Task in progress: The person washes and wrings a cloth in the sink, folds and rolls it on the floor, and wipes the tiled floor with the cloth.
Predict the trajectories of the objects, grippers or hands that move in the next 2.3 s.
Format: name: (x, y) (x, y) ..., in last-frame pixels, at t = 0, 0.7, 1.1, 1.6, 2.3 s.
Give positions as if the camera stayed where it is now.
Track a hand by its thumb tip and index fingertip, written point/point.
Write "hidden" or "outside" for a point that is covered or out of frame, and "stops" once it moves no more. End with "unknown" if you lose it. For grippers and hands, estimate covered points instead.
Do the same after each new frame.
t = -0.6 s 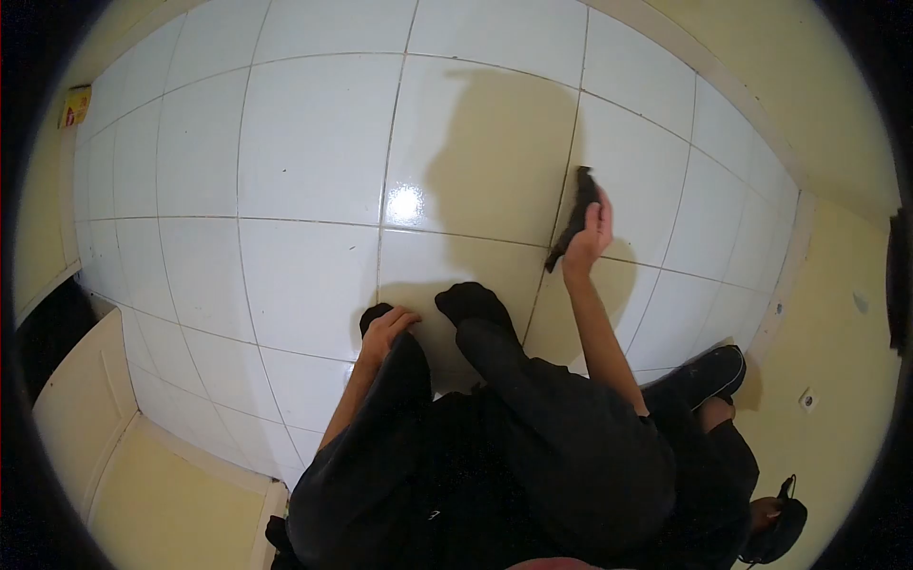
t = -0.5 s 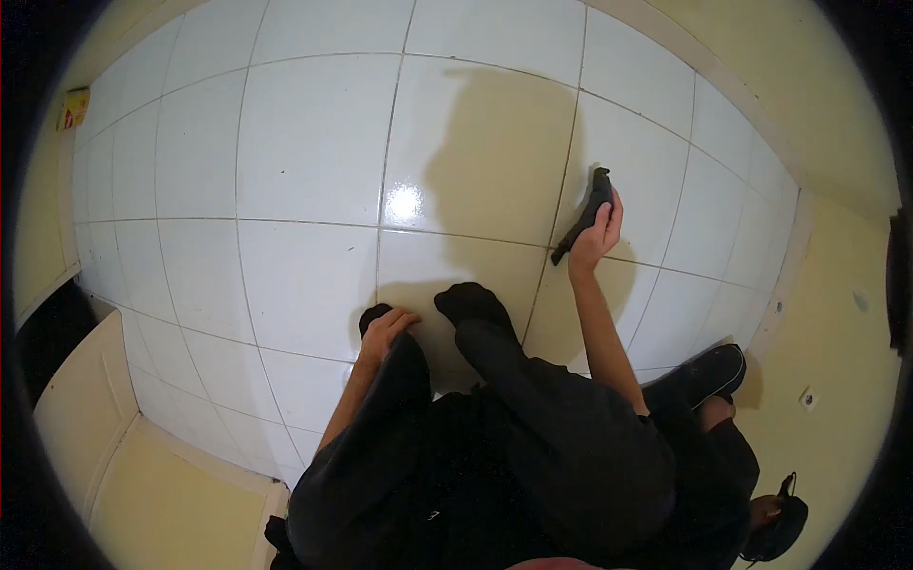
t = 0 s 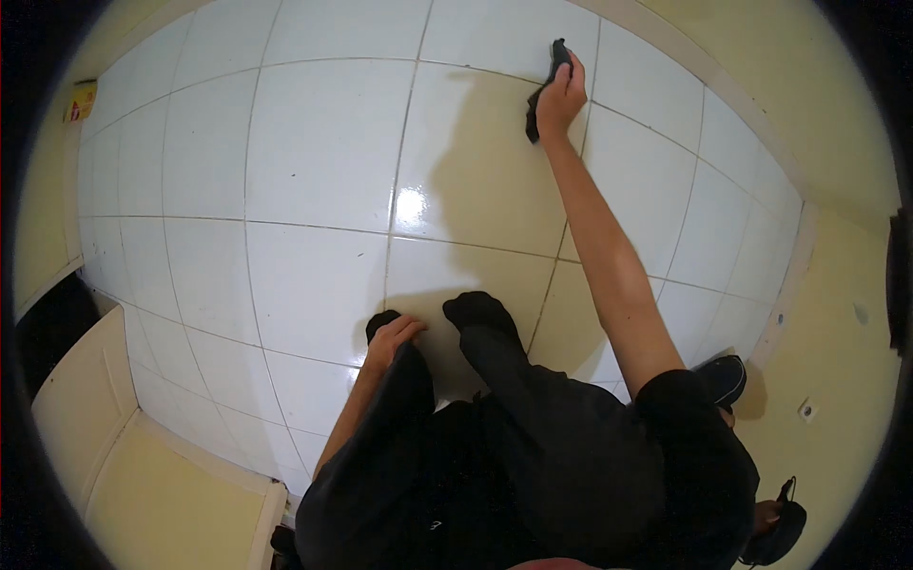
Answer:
black cloth: (546, 90) (421, 4) (350, 3) (301, 22) (278, 121)
left hand: (418, 343)/(423, 326) (377, 320)/(375, 302) (275, 281)/(264, 265) (281, 277)/(271, 263) (277, 275)/(261, 256)
right hand: (566, 66)/(567, 53) outside outside (265, 7)/(259, 5) (280, 119)/(269, 116)

